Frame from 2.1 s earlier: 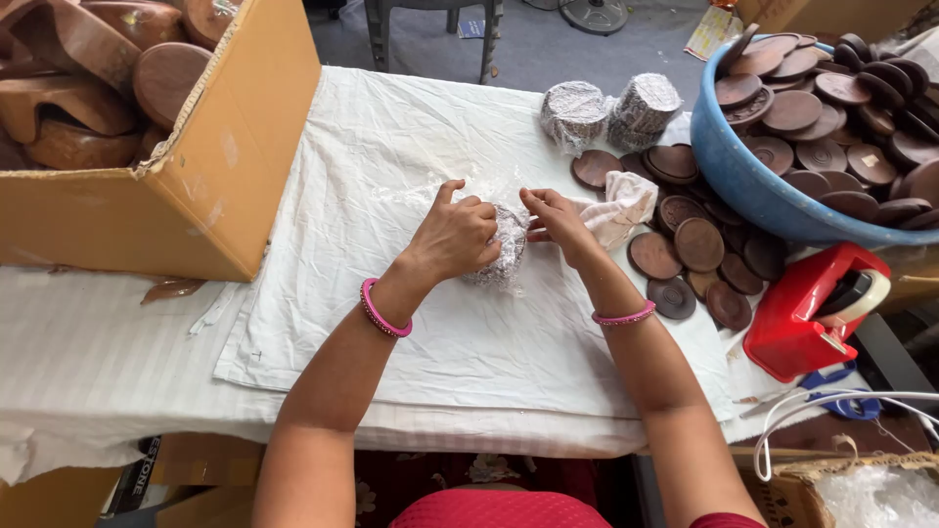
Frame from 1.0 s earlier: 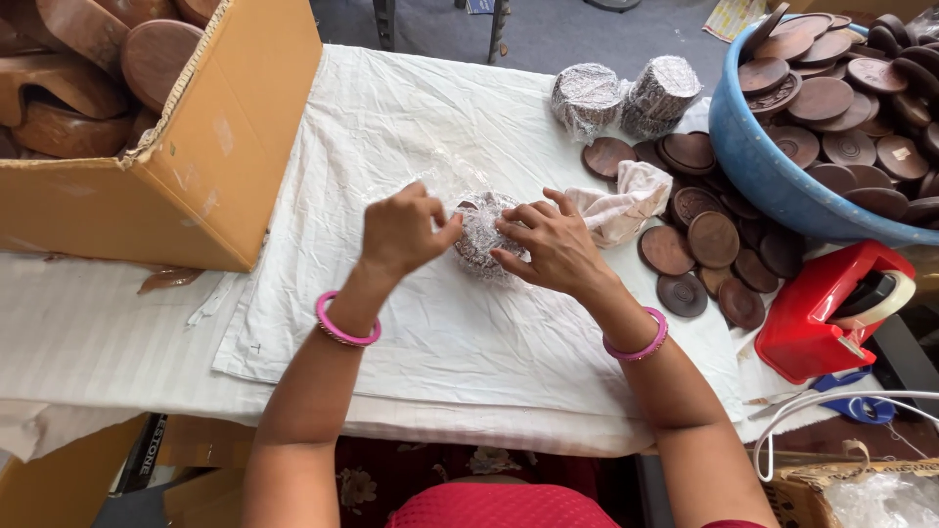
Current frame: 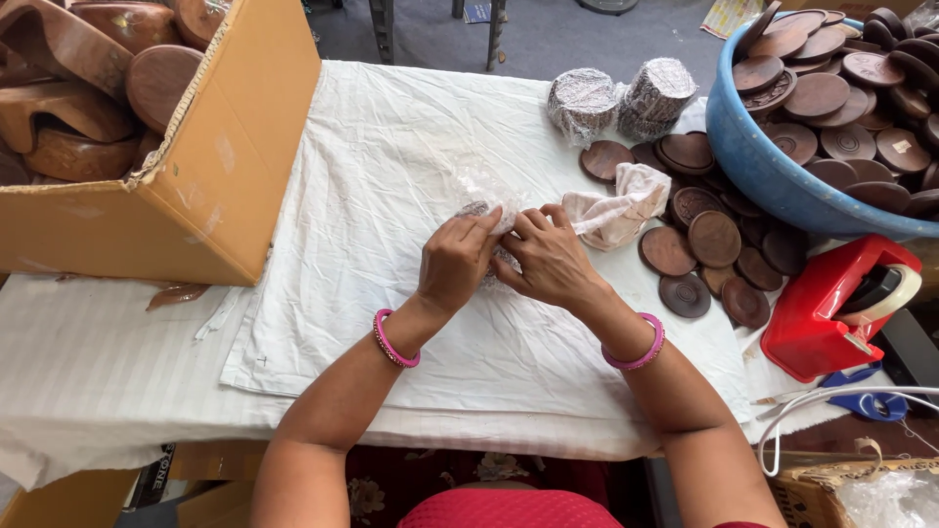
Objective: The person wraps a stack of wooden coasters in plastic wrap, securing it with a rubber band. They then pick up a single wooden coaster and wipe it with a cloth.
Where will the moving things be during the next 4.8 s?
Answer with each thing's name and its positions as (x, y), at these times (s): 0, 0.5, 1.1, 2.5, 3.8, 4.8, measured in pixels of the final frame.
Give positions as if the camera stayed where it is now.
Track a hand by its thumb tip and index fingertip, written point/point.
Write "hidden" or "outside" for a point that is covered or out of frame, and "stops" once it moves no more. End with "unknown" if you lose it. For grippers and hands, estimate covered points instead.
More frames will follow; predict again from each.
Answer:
pale pink wiping cloth: (621, 207) (621, 207) (621, 207) (621, 207) (642, 221) (688, 259)
left hand: (495, 235)/(500, 209) (540, 290)/(503, 238) (526, 268)/(505, 248) (511, 244)/(499, 234) (508, 242)/(502, 230) (503, 237)/(495, 216)
right hand: (494, 262)/(504, 246) (516, 223)/(532, 207) (493, 226)/(469, 163) (493, 189)/(495, 147) (503, 221)/(486, 207) (502, 252)/(489, 227)

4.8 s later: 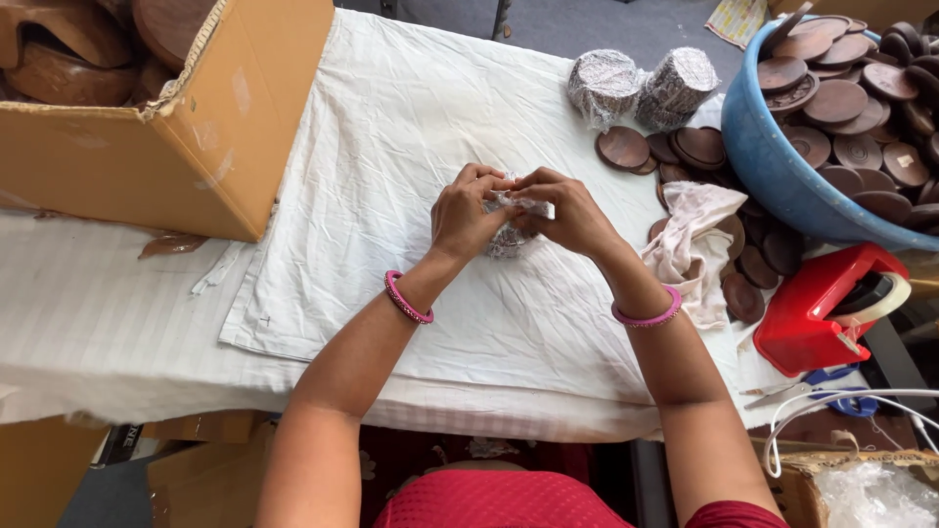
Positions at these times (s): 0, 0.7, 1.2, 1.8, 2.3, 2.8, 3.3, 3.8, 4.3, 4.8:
bubble-wrapped stack of wooden coasters: (503, 224) (503, 215) (507, 219) (511, 214) (510, 207) stops
left hand: (518, 209)/(512, 186) (520, 220)/(510, 178) (508, 217)/(521, 192) (512, 213)/(517, 206) (514, 246)/(525, 205) stops
right hand: (517, 224)/(506, 197) (516, 213)/(512, 195) (524, 225)/(511, 207) (513, 248)/(518, 214) (523, 241)/(521, 216) (924, 303)/(916, 292) (864, 310)/(849, 319) (914, 322)/(899, 328) (828, 349)/(805, 359) (817, 338)/(796, 345)

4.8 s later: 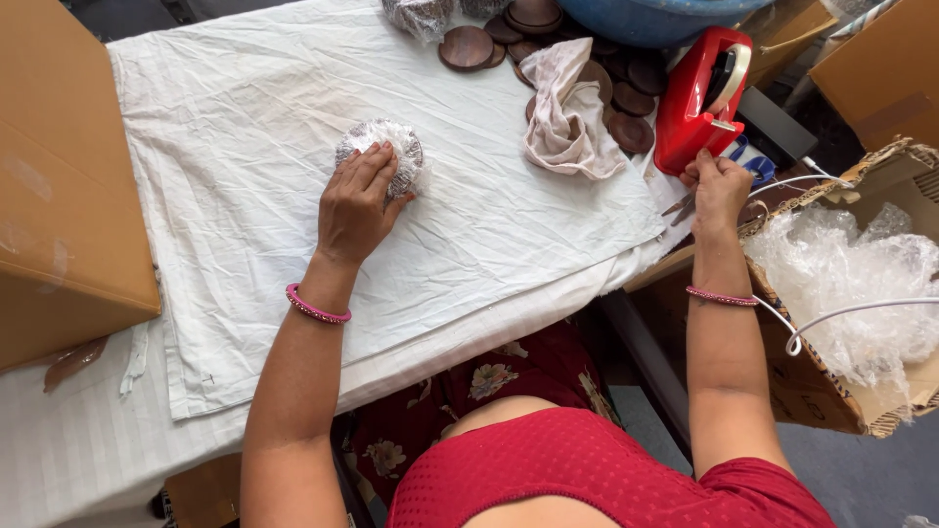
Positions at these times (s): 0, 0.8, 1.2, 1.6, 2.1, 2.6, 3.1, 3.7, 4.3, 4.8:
strip of clear tape: (712, 141) (575, 157) (401, 154) (386, 148) (382, 149) (380, 161) (386, 163) (392, 170) (393, 174) (403, 176)
right hand: (704, 147)/(690, 161) (577, 144)/(574, 158) (412, 129)/(414, 154) (385, 125)/(399, 148) (375, 127)/(394, 151) (368, 141)/(398, 159) (379, 144)/(403, 166) (395, 156)/(404, 174) (399, 165)/(401, 172) (413, 163)/(418, 136)

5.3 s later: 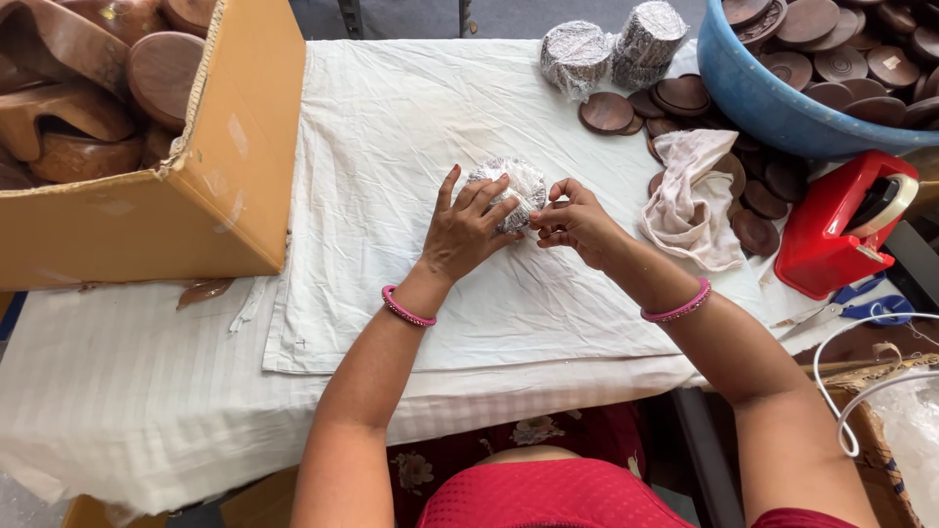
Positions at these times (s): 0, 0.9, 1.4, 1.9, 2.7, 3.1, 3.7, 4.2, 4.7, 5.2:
bubble-wrapped stack of wooden coasters: (508, 197) (508, 194) (508, 194) (508, 197) (503, 190) (503, 189) (502, 188) (508, 193) (492, 170) (503, 193)
left hand: (518, 236)/(516, 201) (517, 239)/(506, 206) (519, 235)/(526, 189) (521, 237)/(524, 190) (530, 225)/(503, 172) (528, 220)/(503, 171) (522, 234)/(495, 153) (523, 234)/(501, 162) (487, 178)/(469, 152) (466, 170)/(458, 151)
right hand: (533, 213)/(552, 197) (534, 210)/(554, 203) (529, 215)/(556, 209) (528, 232)/(547, 231) (514, 205)/(518, 187) (515, 215)/(515, 203) (506, 237)/(499, 187) (503, 238)/(499, 194) (517, 236)/(556, 129) (503, 241)/(533, 144)

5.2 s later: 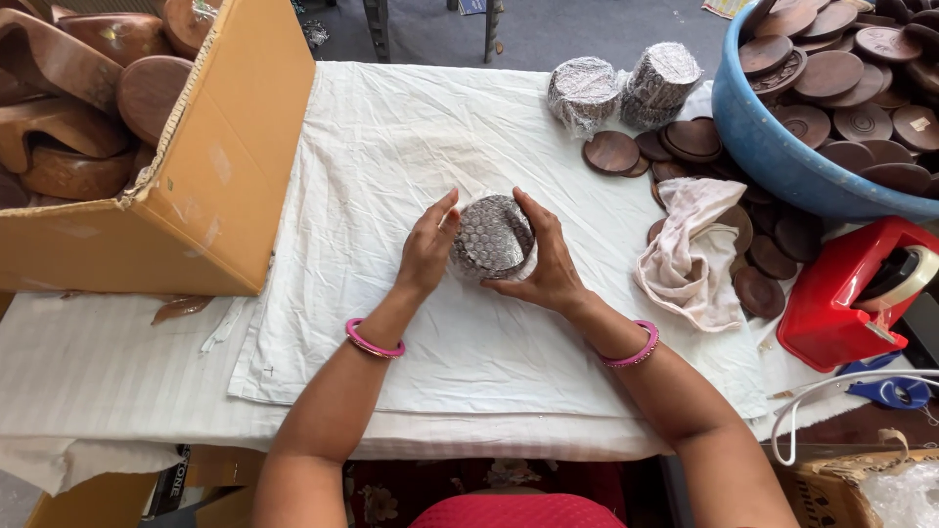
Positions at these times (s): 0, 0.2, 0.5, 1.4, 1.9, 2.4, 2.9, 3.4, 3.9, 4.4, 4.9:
bubble-wrapped stack of wooden coasters: (491, 238) (491, 235) (492, 236) (495, 242) (492, 237) (493, 238) (495, 242) (493, 243) (493, 240) (508, 204) (529, 82)
left hand: (454, 213)/(454, 188) (489, 279)/(474, 189) (491, 289)/(478, 191) (498, 291)/(487, 200) (494, 281)/(477, 191) (497, 279)/(483, 199) (501, 286)/(485, 203) (501, 287)/(485, 203) (500, 279)/(481, 198) (452, 226)/(437, 168) (482, 238)/(472, 186)
right hand: (487, 286)/(523, 195) (487, 287)/(524, 187) (494, 291)/(518, 190) (496, 291)/(503, 200) (502, 278)/(511, 190) (502, 275)/(507, 199) (506, 286)/(507, 201) (503, 289)/(506, 202) (501, 277)/(507, 197) (498, 242)/(515, 176) (500, 98)/(552, 53)

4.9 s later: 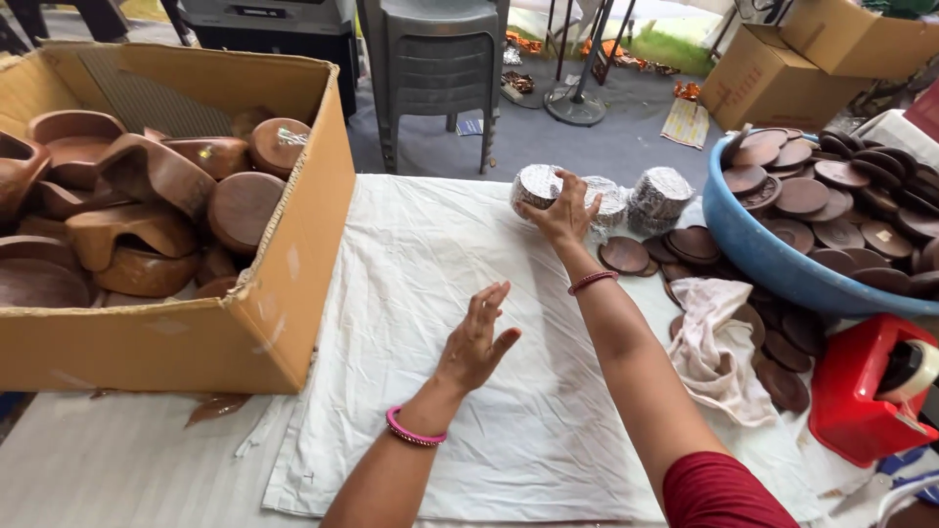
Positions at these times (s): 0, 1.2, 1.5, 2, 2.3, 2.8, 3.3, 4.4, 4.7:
pale pink wiping cloth: (719, 349) (719, 349) (727, 344) (670, 333) (611, 344) (615, 348) (637, 354) (637, 312) (612, 325)
round wooden coaster holder: (154, 172) (154, 172) (154, 172) (154, 172) (160, 149) (143, 154) (539, 274) (553, 306) (553, 300)
left hand: (521, 331)/(506, 283) (524, 333)/(514, 294) (522, 331)/(514, 305) (444, 258)/(407, 237) (193, 130)/(121, 184) (208, 137)/(177, 139) (518, 255)/(528, 244) (547, 285)/(543, 289) (544, 285)/(544, 291)
right hand: (515, 205)/(558, 170) (529, 240)/(562, 199) (650, 346)/(660, 266) (654, 313)/(641, 281) (568, 348)/(552, 324) (569, 355)/(552, 325) (569, 305)/(569, 293) (597, 275)/(593, 290) (576, 287)/(595, 263)

